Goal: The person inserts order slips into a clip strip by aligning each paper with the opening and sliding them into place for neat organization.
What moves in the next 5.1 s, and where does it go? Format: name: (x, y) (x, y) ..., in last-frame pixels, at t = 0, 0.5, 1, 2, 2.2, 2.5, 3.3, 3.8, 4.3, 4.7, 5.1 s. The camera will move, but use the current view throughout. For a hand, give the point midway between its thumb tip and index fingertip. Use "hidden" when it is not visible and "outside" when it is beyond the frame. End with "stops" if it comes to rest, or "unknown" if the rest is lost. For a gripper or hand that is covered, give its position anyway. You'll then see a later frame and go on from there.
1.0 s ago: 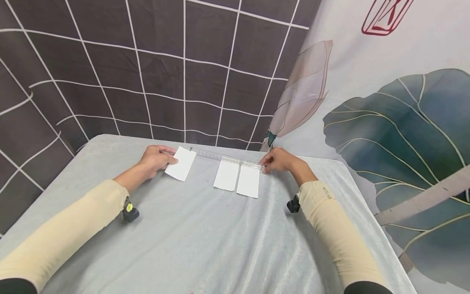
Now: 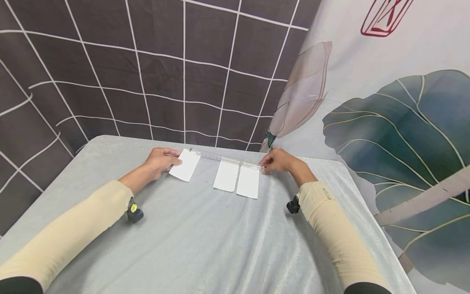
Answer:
white paper order slip: (185, 165) (187, 165) (188, 165) (190, 165) (190, 165) (191, 165) (194, 166) (197, 166) (198, 167) stops
left hand: (183, 159) (185, 160) (186, 160) (189, 160) (189, 160) (189, 160) (193, 161) (194, 161) (196, 161) stops

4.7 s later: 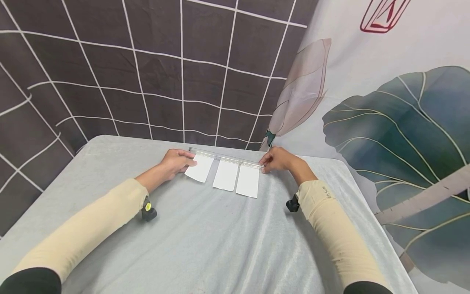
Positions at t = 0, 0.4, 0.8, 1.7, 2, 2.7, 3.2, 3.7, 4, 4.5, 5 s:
left hand: (198, 161) (199, 161) (199, 161) (194, 157) (194, 156) stops

